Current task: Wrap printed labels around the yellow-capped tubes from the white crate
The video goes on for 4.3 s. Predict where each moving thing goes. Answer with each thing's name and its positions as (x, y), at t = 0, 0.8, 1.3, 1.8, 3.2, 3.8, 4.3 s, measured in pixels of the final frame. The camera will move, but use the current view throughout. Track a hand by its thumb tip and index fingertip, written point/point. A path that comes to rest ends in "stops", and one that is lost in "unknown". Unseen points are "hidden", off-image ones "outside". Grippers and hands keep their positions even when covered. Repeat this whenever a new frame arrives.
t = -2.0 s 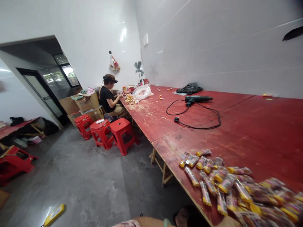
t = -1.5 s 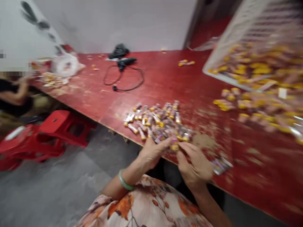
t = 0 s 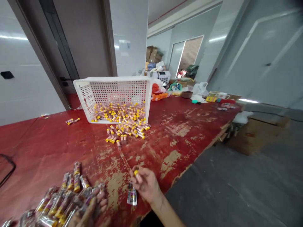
printed label sleeves: (95, 195) (100, 208) (85, 219) (69, 226) (87, 223) outside outside
yellow-capped tube: (138, 177) (122, 208) (96, 224) (87, 218) hidden hidden hidden
left hand: (99, 197)/(97, 192) (111, 206)/(110, 209) (94, 218)/(96, 206) (81, 223)/(80, 215) (98, 211)/(97, 212) (101, 218)/(99, 221) outside/(105, 223)
right hand: (138, 170)/(134, 171) (113, 211)/(115, 212) unknown

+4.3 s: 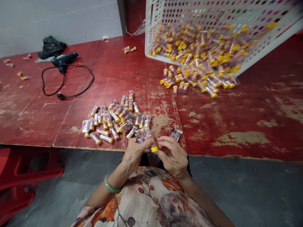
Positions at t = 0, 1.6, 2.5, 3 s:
printed label sleeves: (142, 135) (134, 112) (183, 143) (187, 137)
yellow-capped tube: hidden hidden (196, 164) (234, 182)
left hand: (153, 140)/(152, 137) (138, 109)/(139, 113) (191, 157)/(182, 145) (200, 146)/(189, 139)
right hand: (160, 148)/(158, 143) (218, 90)/(217, 89) (193, 157)/(189, 156) (227, 183)/(227, 172)

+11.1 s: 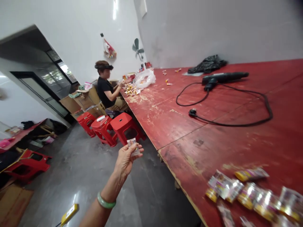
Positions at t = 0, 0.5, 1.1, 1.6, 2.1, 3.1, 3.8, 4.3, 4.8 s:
printed label sleeves: (134, 148) (183, 199) hidden hidden hidden hidden hidden hidden hidden

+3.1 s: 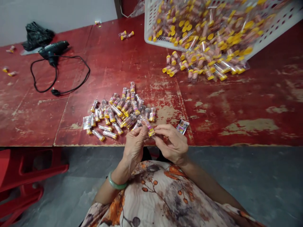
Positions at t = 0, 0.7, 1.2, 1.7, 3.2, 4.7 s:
printed label sleeves: (148, 125) (154, 132) hidden hidden hidden hidden
small stack of printed labels: (182, 127) (182, 127) (182, 127) (180, 127) (183, 130) (151, 113)
yellow-capped tube: (150, 129) (156, 137) (146, 133) hidden hidden hidden
left hand: (149, 126)/(151, 132) (156, 130)/(157, 134) (144, 129)/(145, 129) (110, 111)/(105, 113) (185, 131)/(183, 122) (164, 112)/(157, 111)
right hand: (158, 136)/(155, 133) (158, 138)/(153, 121) (147, 137)/(144, 120) (186, 121)/(182, 118) (186, 130)/(186, 133) (188, 109)/(181, 111)

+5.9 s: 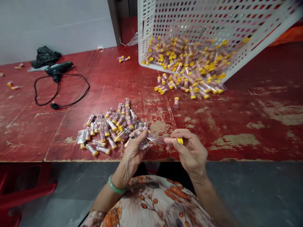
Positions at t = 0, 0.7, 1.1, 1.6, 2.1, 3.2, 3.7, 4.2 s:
small stack of printed labels: (141, 137) (139, 141) (142, 139) (153, 142) (167, 145) (131, 151) (135, 150) (136, 149)
yellow-capped tube: (171, 140) (164, 141) (171, 145) (176, 146) (195, 153) (153, 164) (152, 160) (152, 161)
right hand: (175, 143)/(175, 139) (167, 142)/(167, 139) (169, 147)/(171, 143) (169, 153)/(179, 146) (189, 159)/(194, 156) (147, 159)/(146, 158) stops

